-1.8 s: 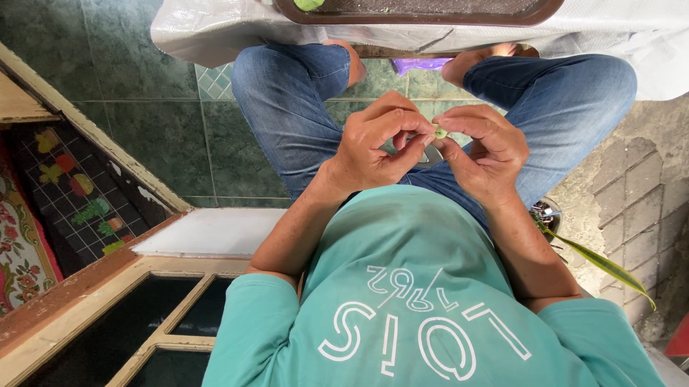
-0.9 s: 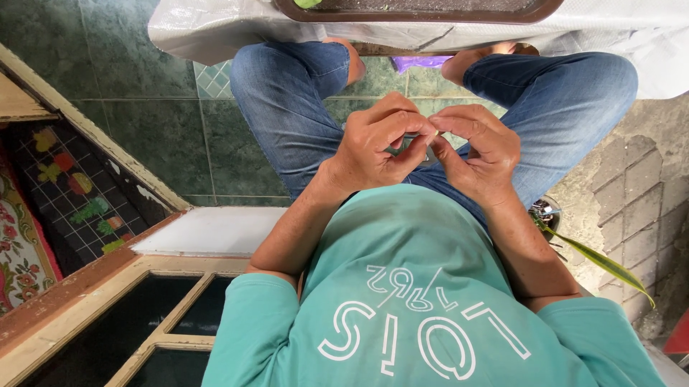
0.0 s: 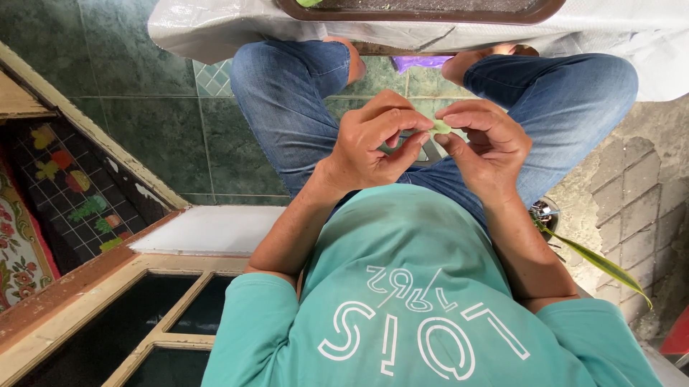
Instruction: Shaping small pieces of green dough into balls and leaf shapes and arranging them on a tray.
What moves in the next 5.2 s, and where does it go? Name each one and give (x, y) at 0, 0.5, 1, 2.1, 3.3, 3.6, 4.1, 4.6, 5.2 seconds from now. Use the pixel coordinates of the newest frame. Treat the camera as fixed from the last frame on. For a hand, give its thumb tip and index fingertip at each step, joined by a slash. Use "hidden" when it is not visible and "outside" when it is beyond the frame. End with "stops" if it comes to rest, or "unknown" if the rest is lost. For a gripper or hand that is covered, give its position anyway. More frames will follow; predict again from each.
right hand: (435, 134)/(447, 119) (436, 133)/(446, 121) (435, 136)/(447, 121) (438, 137)/(450, 127) (438, 136)/(452, 129) (438, 138)/(452, 129) (438, 140)/(453, 131) (453, 131)/(458, 117) (437, 141)/(442, 118)

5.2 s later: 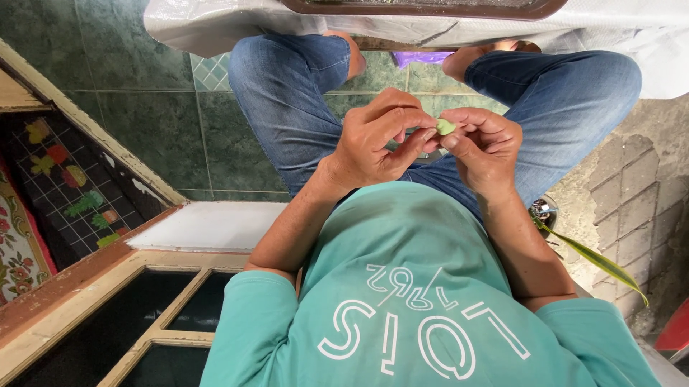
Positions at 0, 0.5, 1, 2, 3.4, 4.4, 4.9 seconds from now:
left hand: (430, 129)/(435, 123) (432, 128)/(437, 123) (431, 127)/(436, 123) (431, 128)/(437, 125) (415, 119)/(424, 115) (428, 135)/(435, 128) (429, 134)/(433, 131)

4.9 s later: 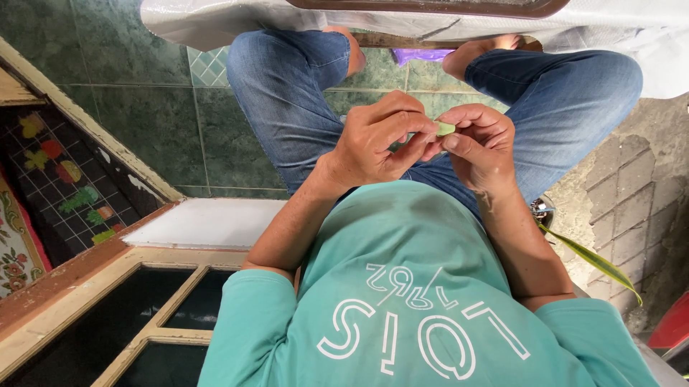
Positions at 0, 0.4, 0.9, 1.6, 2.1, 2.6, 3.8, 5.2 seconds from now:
small green dough ball: (445, 128) (444, 129) (446, 130) (446, 129) (442, 120) (438, 114) hidden hidden
left hand: (431, 132)/(435, 129) (432, 129)/(438, 129) (431, 132)/(436, 125) (431, 131)/(435, 128) (431, 126)/(435, 120) (433, 123)/(435, 114) (383, 112)/(423, 14) (316, 98)/outside
right hand: (443, 142)/(445, 119) (440, 142)/(442, 120) (447, 141)/(447, 121) (447, 139)/(443, 118) (448, 127)/(437, 111) (445, 123)/(435, 110) (458, 169)/(460, 28) (390, 243)/(361, 126)

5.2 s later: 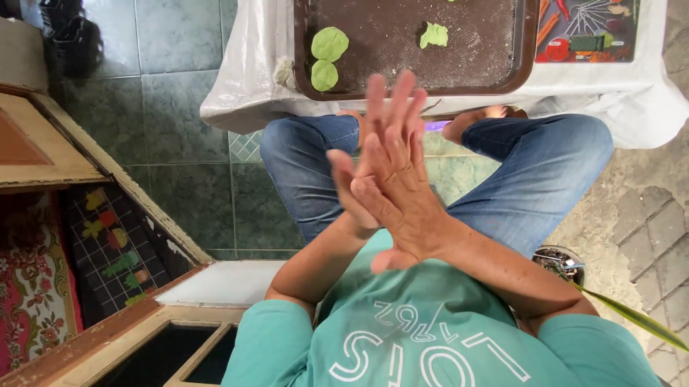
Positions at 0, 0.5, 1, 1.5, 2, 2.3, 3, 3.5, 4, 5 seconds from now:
left hand: (326, 158)/(380, 82) (350, 165)/(410, 100) (346, 166)/(406, 97) (346, 145)/(397, 82) (340, 149)/(400, 87) (338, 147)/(396, 89) (356, 148)/(417, 105) (348, 135)/(407, 92) (363, 149)/(428, 115) (372, 157)/(407, 98)
right hand: (386, 265)/(359, 176) (408, 245)/(399, 150) (397, 256)/(378, 182) (394, 245)/(399, 151) (380, 235)/(385, 150) (376, 246)/(376, 153) (395, 237)/(387, 151) (377, 254)/(375, 170) (398, 238)/(395, 148) (377, 253)/(369, 168)

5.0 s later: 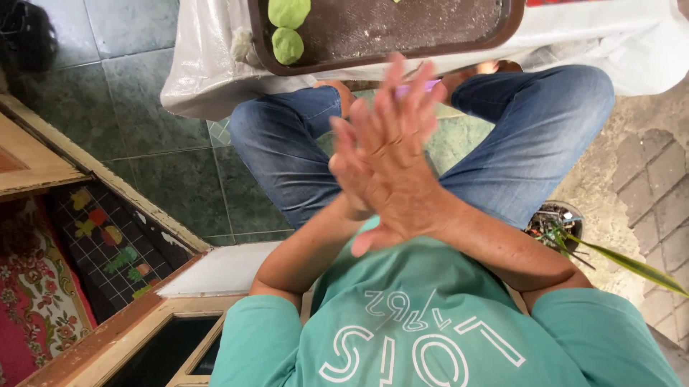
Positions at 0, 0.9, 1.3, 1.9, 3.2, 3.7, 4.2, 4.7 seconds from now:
small green dough ball: hidden hidden (403, 115) outside hidden hidden hidden hidden
left hand: (340, 146)/(377, 68) (355, 132)/(382, 63) (349, 101)/(397, 63) outside outside unknown
right hand: (358, 249)/(338, 158) (371, 209)/(357, 115) (384, 143)/(379, 26) (573, 107)/(597, 39) (540, 109)/(565, 69) (538, 105)/(563, 67) (540, 100)/(556, 70) outside

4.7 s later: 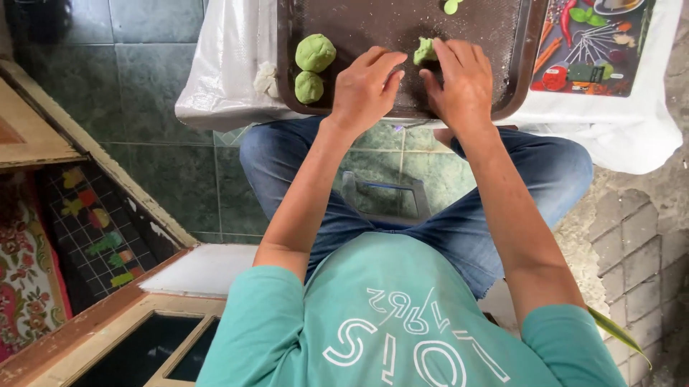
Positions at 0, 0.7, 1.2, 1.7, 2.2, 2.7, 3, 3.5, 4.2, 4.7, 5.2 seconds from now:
ragged green dough lump: (425, 51) (430, 54) (375, 53) (385, 74) (385, 73) (385, 73) (385, 73) (391, 77) (392, 71) (386, 76) (386, 76)
small green dough piece: hidden hidden (456, 98) (565, 50) (560, 67) (461, 101) (454, 107) hidden hidden (531, 65) (441, 144)
left hand: (397, 69)/(404, 57) (421, 60)/(432, 50) (377, 57)/(380, 45) (377, 80)/(377, 70) (400, 95)/(400, 84) (450, 115)/(455, 102) (438, 107)/(447, 108) (381, 73)/(383, 75) (382, 81)/(392, 77) (424, 116)/(430, 106) (433, 135)/(438, 126)
right hand: (428, 69)/(436, 47) (429, 58)/(439, 63) (457, 96)/(461, 100) (573, 56)/(569, 54) (556, 67)/(569, 63) (455, 104)/(464, 105) (451, 107)/(458, 112) (568, 38)/(587, 54) (617, 52)/(615, 67) (533, 72)/(536, 68) (447, 151)/(452, 139)

